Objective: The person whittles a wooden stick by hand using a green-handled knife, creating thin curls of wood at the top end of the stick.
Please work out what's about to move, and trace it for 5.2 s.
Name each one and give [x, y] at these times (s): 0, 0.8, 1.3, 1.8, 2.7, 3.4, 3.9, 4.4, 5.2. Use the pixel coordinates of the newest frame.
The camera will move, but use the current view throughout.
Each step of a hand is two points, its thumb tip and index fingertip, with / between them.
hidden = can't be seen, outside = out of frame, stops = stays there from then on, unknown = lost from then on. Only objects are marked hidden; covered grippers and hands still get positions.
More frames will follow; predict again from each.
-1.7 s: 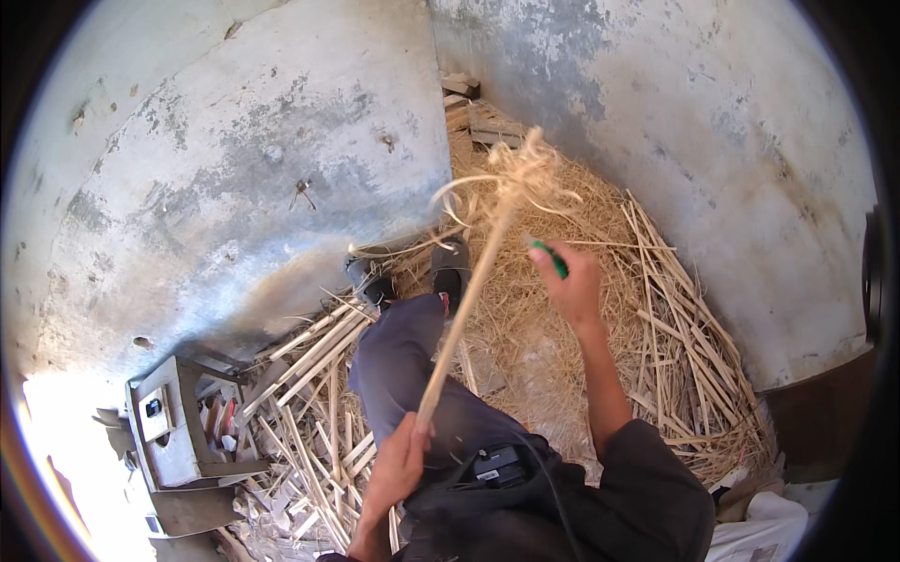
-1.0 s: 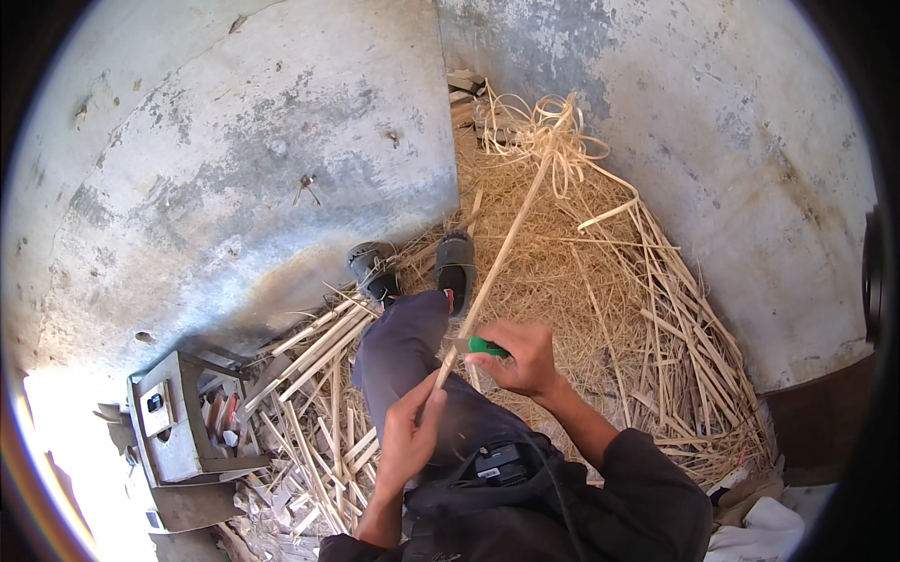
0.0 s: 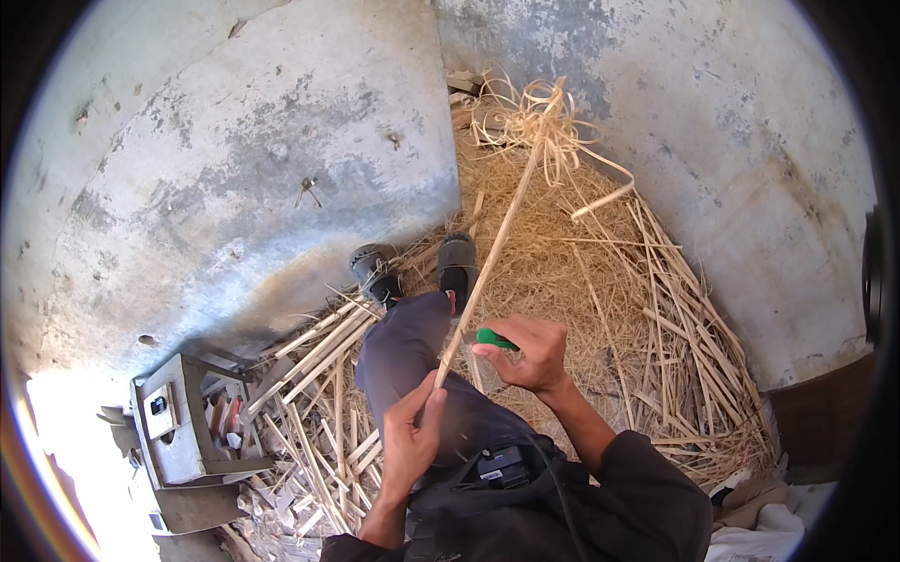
wooden stick with curled shavings: [488, 266] [483, 291] [487, 324] [494, 300] [496, 308] [484, 328] [466, 307] [492, 292] [507, 276]
green-handled knife: [488, 337] [518, 284] [568, 244] [508, 320] [536, 279] [556, 244] [526, 243] [519, 289] [517, 307]
left hand: [441, 392]/[438, 374] [438, 405]/[434, 388] [440, 425]/[436, 408] [447, 406]/[442, 387] [449, 420]/[445, 401] [445, 425]/[442, 409] [429, 409]/[451, 406] [441, 396]/[472, 402] [462, 359]/[476, 373]
right hand: [473, 345]/[487, 326] [490, 294]/[500, 280] [551, 228]/[550, 232] [494, 325]/[504, 314] [519, 283]/[528, 280] [536, 231]/[541, 227] [525, 245]/[515, 250] [486, 297]/[477, 297] [497, 315]/[504, 300]

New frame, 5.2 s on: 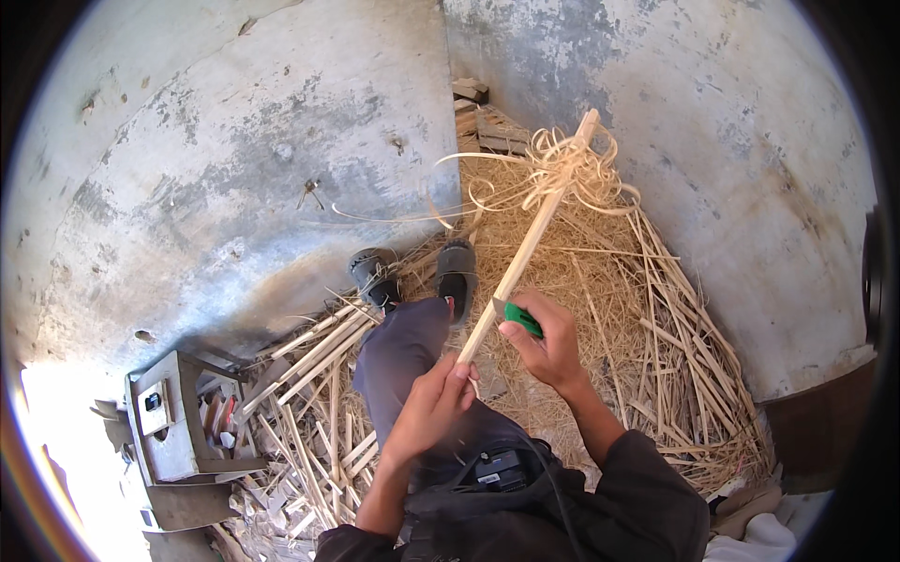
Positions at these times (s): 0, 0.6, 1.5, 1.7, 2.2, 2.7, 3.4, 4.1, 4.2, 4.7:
wooden stick with curled shavings: [508, 284] [491, 289] [483, 291] [480, 291] [474, 294] [469, 309] [454, 329] [449, 351] [450, 355] [445, 289]
green-handled knife: [517, 315] [506, 317] [499, 314] [495, 315] [490, 316] [500, 300] [504, 281] [525, 271] [529, 274] [486, 304]
left hand: [462, 365]/[475, 379] [450, 368]/[452, 372] [443, 374]/[443, 382] [440, 375]/[441, 384] [441, 381]/[435, 384] [435, 389]/[429, 391] [426, 396]/[421, 403] [420, 416]/[416, 424] [421, 414]/[418, 425] [427, 368]/[441, 389]
right hand: [498, 322]/[505, 308] [486, 324]/[498, 304] [482, 319]/[496, 302] [479, 320]/[493, 303] [473, 323]/[486, 304] [481, 308]/[493, 290] [486, 285]/[499, 271] [502, 269]/[511, 265] [503, 276]/[502, 273] [459, 310]/[453, 291]

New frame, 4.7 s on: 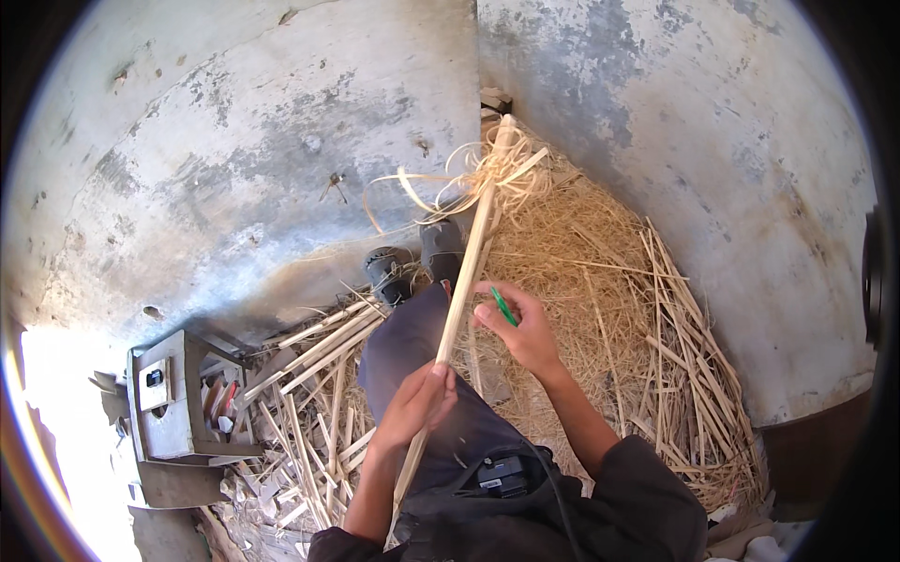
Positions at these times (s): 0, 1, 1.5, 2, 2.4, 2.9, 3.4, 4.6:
wooden stick with curled shavings: [463, 288] [465, 250] [481, 259] [493, 279] [503, 295] [491, 254] [502, 257] [489, 264]
green-handled knife: [502, 305] [495, 317] [481, 338] [485, 325] [576, 242] [482, 351] [500, 333] [477, 360]
right hand: [477, 308]/[471, 290] [482, 324]/[484, 309] [467, 354]/[475, 327] [472, 340]/[480, 315] [555, 243]/[556, 239] [469, 365]/[478, 338] [482, 349]/[494, 324] [472, 368]/[479, 349]

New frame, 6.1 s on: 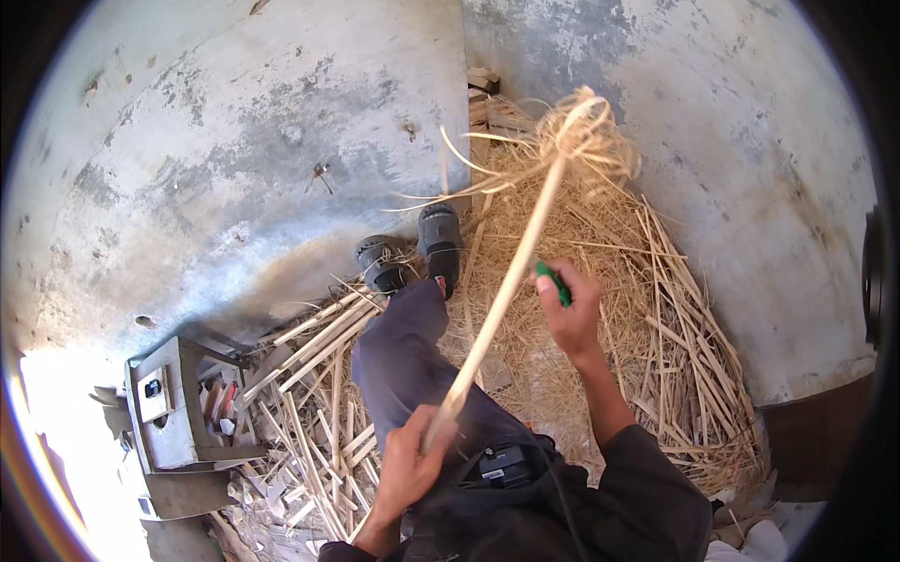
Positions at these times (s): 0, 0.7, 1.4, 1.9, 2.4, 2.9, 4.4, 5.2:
wooden stick with curled shavings: [510, 284] [502, 250] [495, 248] [497, 249] [494, 260] [503, 273] stops
green-handled knife: [550, 278] [496, 350] [495, 348] [501, 343] [503, 338] [532, 313] [502, 342] [501, 344]
left hand: [458, 428]/[453, 419] [455, 399]/[452, 393] [452, 403]/[449, 398] [454, 406]/[449, 400] [453, 417]/[450, 412] [451, 419]/[447, 414] [454, 414]/[446, 384] [455, 418]/[443, 384]
right hand: [539, 280]/[535, 274] [487, 358]/[497, 339] [489, 356]/[498, 336] [494, 352]/[504, 332] [506, 329]/[515, 312] [525, 313]/[527, 301] [492, 352]/[506, 332] [496, 352]/[502, 332]

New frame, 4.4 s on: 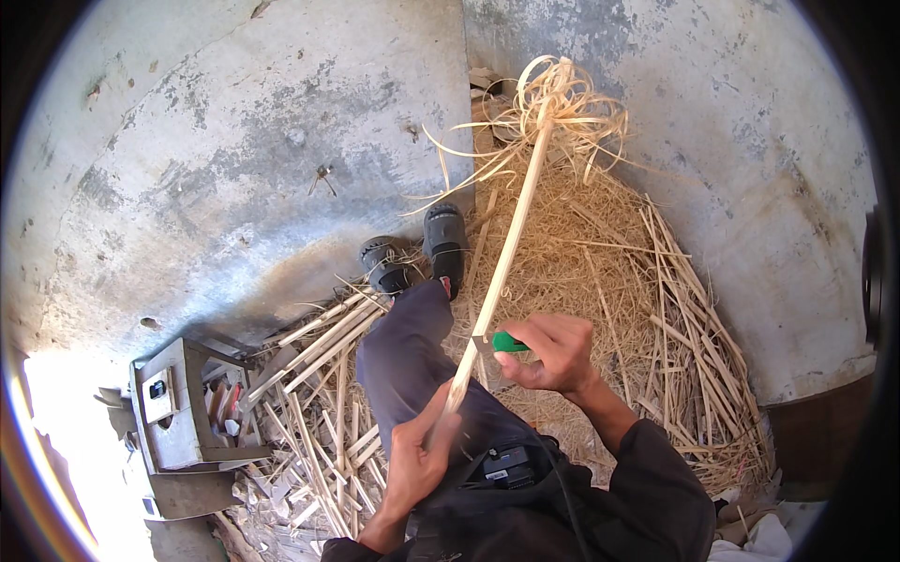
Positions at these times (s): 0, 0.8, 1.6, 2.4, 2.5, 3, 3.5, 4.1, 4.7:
wooden stick with curled shavings: [503, 267] [506, 273] [503, 264] [490, 278] [490, 280] [483, 301] [495, 316] [491, 292] [506, 275]
green-handled knife: [503, 341] [503, 344] [512, 336] [509, 322] [509, 324] [525, 284] [567, 225] [528, 309] [527, 303]
left hand: [457, 414]/[449, 384] [458, 418]/[446, 384] [457, 419]/[445, 387] [446, 424]/[433, 393] [445, 425]/[432, 394] [443, 435]/[433, 407] [447, 444]/[440, 417] [450, 418]/[439, 389] [461, 381]/[469, 367]
right hand: [494, 352]/[508, 332] [498, 352]/[504, 332] [505, 345]/[513, 326] [501, 332]/[509, 314] [500, 333]/[508, 315] [516, 290]/[523, 274] [549, 229]/[552, 221] [505, 308]/[493, 284] [485, 316]/[473, 305]

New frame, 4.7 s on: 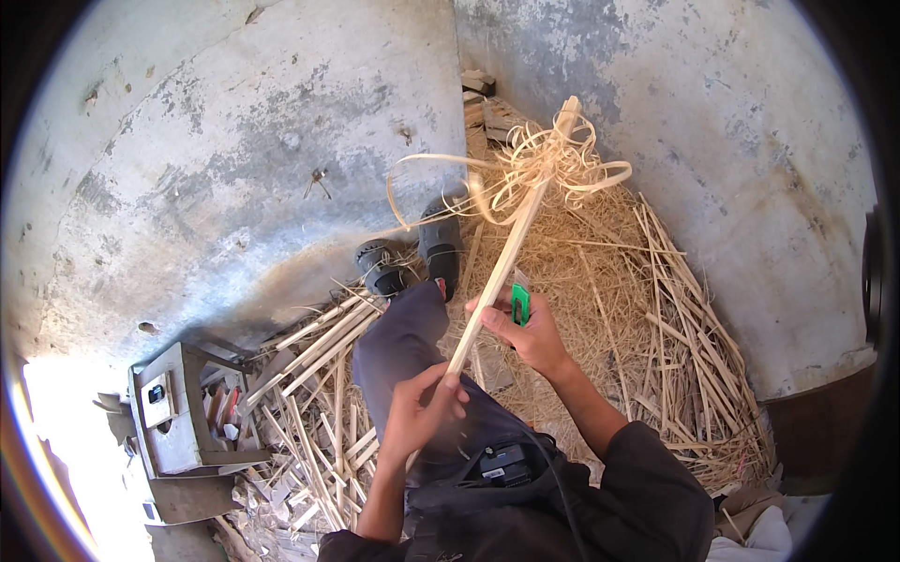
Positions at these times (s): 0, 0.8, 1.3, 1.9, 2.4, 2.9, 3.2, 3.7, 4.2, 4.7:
wooden stick with curled shavings: [499, 274] [484, 257] [478, 261] [476, 267] [469, 273] [467, 286] [465, 317] [460, 326] [473, 299] [486, 291]
green-handled knife: [520, 301] [485, 345] [484, 339] [484, 336] [482, 333] [489, 317] [513, 270] [524, 255] [495, 307] [504, 300]
left hand: [456, 380]/[465, 366] [451, 369]/[464, 367] [447, 372]/[454, 384] [444, 380]/[449, 391] [441, 384]/[447, 398] [438, 399]/[443, 409] [437, 414]/[441, 427] [436, 414]/[440, 428] [447, 395]/[456, 400] [447, 391]/[469, 385]
right hand: [479, 314]/[467, 304] [472, 360]/[479, 332] [471, 353]/[481, 329] [470, 352]/[483, 326] [470, 346]/[484, 322] [474, 329]/[485, 309] [492, 281]/[504, 268] [499, 255]/[508, 260] [472, 315]/[461, 305] [484, 307]/[466, 307]

